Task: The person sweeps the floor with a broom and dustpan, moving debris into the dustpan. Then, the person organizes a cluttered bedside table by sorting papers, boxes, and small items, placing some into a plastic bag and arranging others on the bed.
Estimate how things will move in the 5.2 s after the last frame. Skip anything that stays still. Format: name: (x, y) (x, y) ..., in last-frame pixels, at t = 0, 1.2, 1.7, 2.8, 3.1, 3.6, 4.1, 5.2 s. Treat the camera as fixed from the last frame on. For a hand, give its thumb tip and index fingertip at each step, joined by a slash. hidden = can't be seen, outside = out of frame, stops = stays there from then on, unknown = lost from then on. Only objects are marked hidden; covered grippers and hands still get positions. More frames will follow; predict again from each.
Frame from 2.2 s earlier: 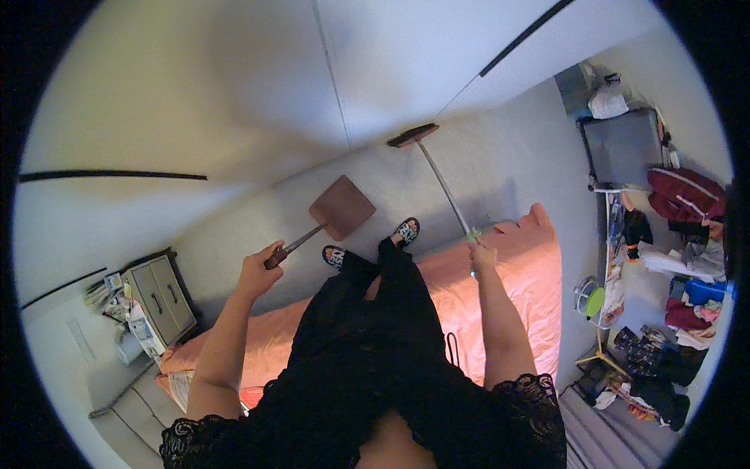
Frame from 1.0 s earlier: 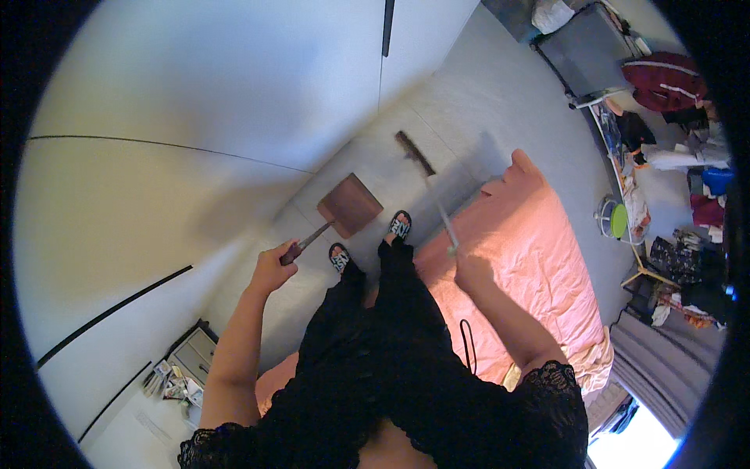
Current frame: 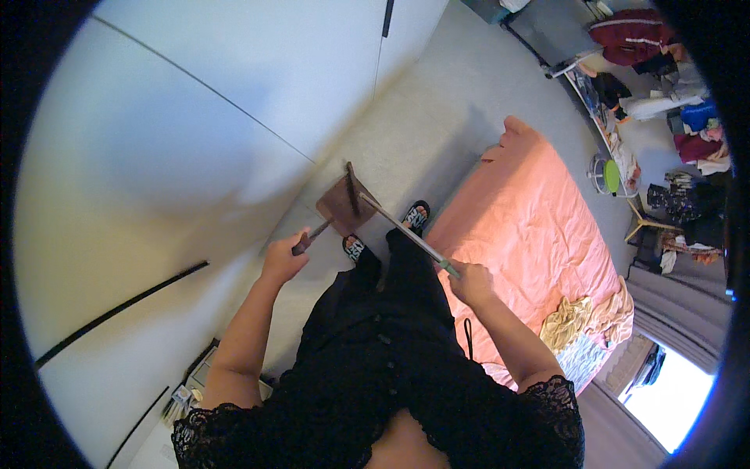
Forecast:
long-handled broom: (388, 216) (426, 176) (415, 203) (344, 256) (367, 267) (386, 266) (343, 244) (343, 244)
brown long-handled dustpan: (346, 206) (343, 207) (340, 216) (285, 270) (294, 281) (298, 287) stops
left hand: (304, 257)/(308, 231) (358, 233)/(336, 232) (337, 277)/(329, 267) (267, 363)/(260, 345) (299, 377)/(289, 363) (308, 385)/(301, 370) (258, 403)/(257, 383) (221, 425)/(224, 423)
right hand: (453, 274)/(450, 262) (469, 203)/(465, 193) (441, 283)/(445, 274) (314, 368)/(325, 355) (363, 376)/(374, 365) (423, 376)/(429, 373) (342, 341)/(339, 325) (213, 411)/(214, 406)

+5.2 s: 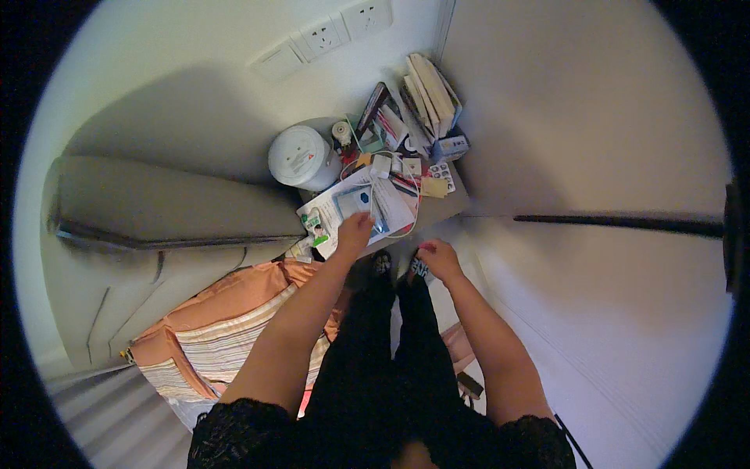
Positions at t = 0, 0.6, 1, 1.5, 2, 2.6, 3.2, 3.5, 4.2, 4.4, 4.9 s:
white charger with cable: (381, 166) (374, 164) (331, 194) (262, 287) (140, 387) (357, 304) (347, 302) (334, 254) (336, 327) (319, 319) (358, 284)
left hand: (373, 220)/(368, 219) (377, 176)/(362, 159) (328, 208)/(331, 184) (249, 288)/(279, 278) (139, 388)/(129, 357) (347, 307)/(363, 299) (341, 307)/(354, 288) (343, 264)/(328, 232) (334, 341)/(344, 323) (318, 329)/(327, 316) (365, 297)/(364, 275)
right hand: (419, 250)/(422, 247) (413, 239)/(418, 233) (347, 238)/(363, 204) (326, 285)/(342, 264) (421, 276)/(421, 275) (362, 359)/(371, 353) (383, 302)/(384, 300) (378, 331)/(383, 327) (345, 321)/(334, 316) (363, 275)/(365, 262) (376, 217)/(392, 206)

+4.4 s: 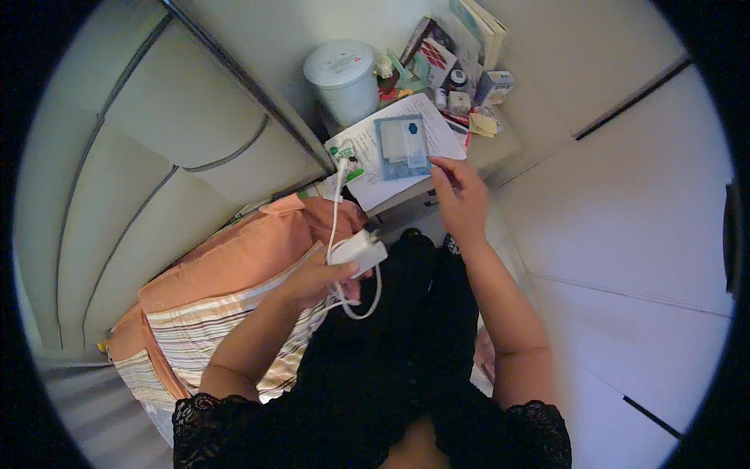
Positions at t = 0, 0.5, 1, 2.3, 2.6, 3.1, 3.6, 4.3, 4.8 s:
white charger with cable: (359, 252) (409, 217) (342, 335) (312, 377) stops
blue and white flat packet: (402, 147) (402, 147) (402, 154) (453, 161) (460, 182) (405, 261) (340, 411) (343, 382) (343, 382)
small green and white packet: (346, 161) (346, 161) (346, 161) hidden (421, 177) (420, 277) (344, 413) (339, 378) (339, 378)
white printed paper sheet: (395, 152) (395, 152) (395, 152) (395, 152) (395, 152) (395, 152) (401, 151) (422, 180) (428, 245)
left hand: (355, 270)/(367, 257) (422, 228)/(416, 207) (347, 348)/(326, 325) (344, 174)/(334, 171) (413, 177)/(410, 172) (393, 280)/(392, 274) (325, 427)/(327, 412) (377, 331)/(340, 346) (408, 276)/(387, 268)
right hand: (428, 178)/(431, 160) (419, 155)/(434, 148) (403, 162)/(414, 158) (460, 174)/(463, 172) (468, 190)/(464, 189) (441, 216)/(439, 216) (422, 168)/(427, 178) (454, 196)/(453, 192) (417, 165)/(415, 171)

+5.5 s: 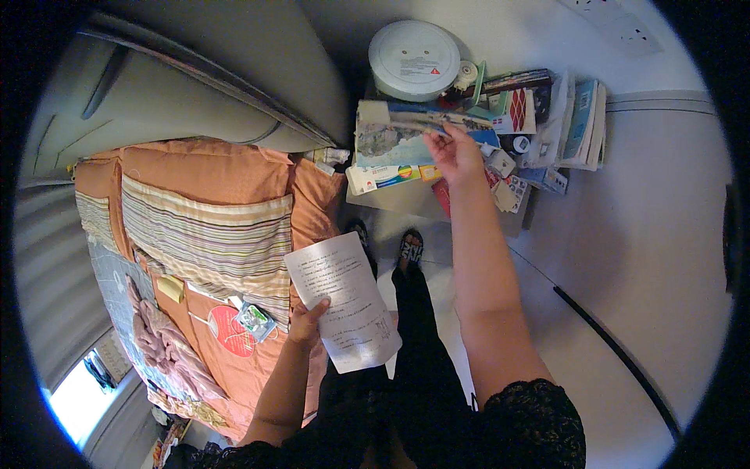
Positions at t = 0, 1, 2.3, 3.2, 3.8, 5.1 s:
white printed paper sheet: (342, 301) (329, 294) (350, 169) (503, 262) (411, 39) (468, 43)
folded blue beach-picture paper: (422, 131) (434, 153) (462, 319) (403, 274) (381, 247) (464, 284)
left hand: (329, 303)/(320, 283) (315, 296)/(315, 286) (377, 259)/(391, 234) (442, 189)/(470, 201) (352, 156)/(415, 161) (420, 165)/(472, 171)
right hand: (446, 123)/(444, 125) (437, 167)/(447, 169) (493, 320)/(501, 284) (386, 288)/(425, 237) (393, 276)/(439, 207) (442, 300)/(468, 222)

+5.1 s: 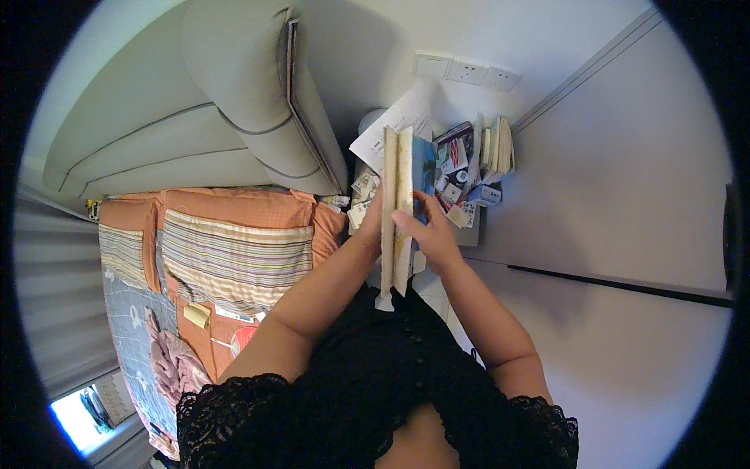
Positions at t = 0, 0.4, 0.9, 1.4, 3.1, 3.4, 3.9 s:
white printed paper sheet: (396, 124) (391, 131) (398, 116) (416, 110) (401, 141) (396, 139) (367, 202)
folded blue beach-picture paper: (404, 205) (409, 205) (403, 208) (418, 200) (406, 221) (417, 212) (528, 127)
left hand: (384, 172)/(410, 178) (382, 183)/(412, 180) (374, 179)/(405, 176) (385, 166)/(415, 175) (389, 179)/(392, 188) (386, 173)/(391, 190) (350, 211)/(348, 220)
right hand: (398, 214)/(409, 195) (391, 222)/(410, 190) (415, 220)/(417, 192) (444, 217)/(428, 193) (403, 223)/(411, 209) (416, 219)/(425, 211) (511, 136)/(517, 142)

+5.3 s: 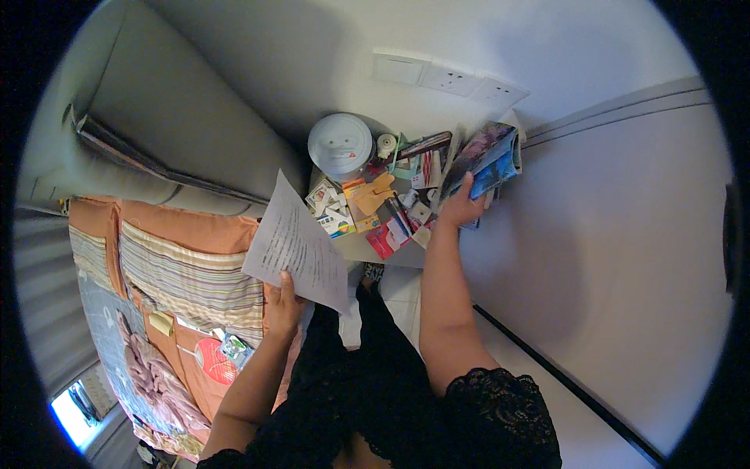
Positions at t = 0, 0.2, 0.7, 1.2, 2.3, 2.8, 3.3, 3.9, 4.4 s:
white printed paper sheet: (295, 246) (299, 251) (303, 252) (310, 246) (340, 185) (353, 220) (353, 209) (419, 224) (404, 247)
folded blue beach-picture paper: (484, 161) (489, 164) (473, 153) (490, 165) (475, 269) (387, 266) (385, 252) (375, 225) (462, 191)
left hand: (284, 273)/(287, 268) (286, 275)/(289, 269) (292, 277)/(295, 270) (304, 273)/(313, 266) (328, 214)/(340, 222) (372, 246)/(371, 235) (373, 245)/(355, 228) (350, 217)/(366, 220) (325, 222)/(346, 223)
right hand: (473, 173)/(472, 181) (482, 184)/(479, 190) (467, 161)/(479, 165) (487, 185)/(488, 194) (496, 260)/(503, 223) (409, 228)/(407, 221) (381, 256)/(396, 239) (363, 298)/(390, 249) (514, 228)/(516, 222)

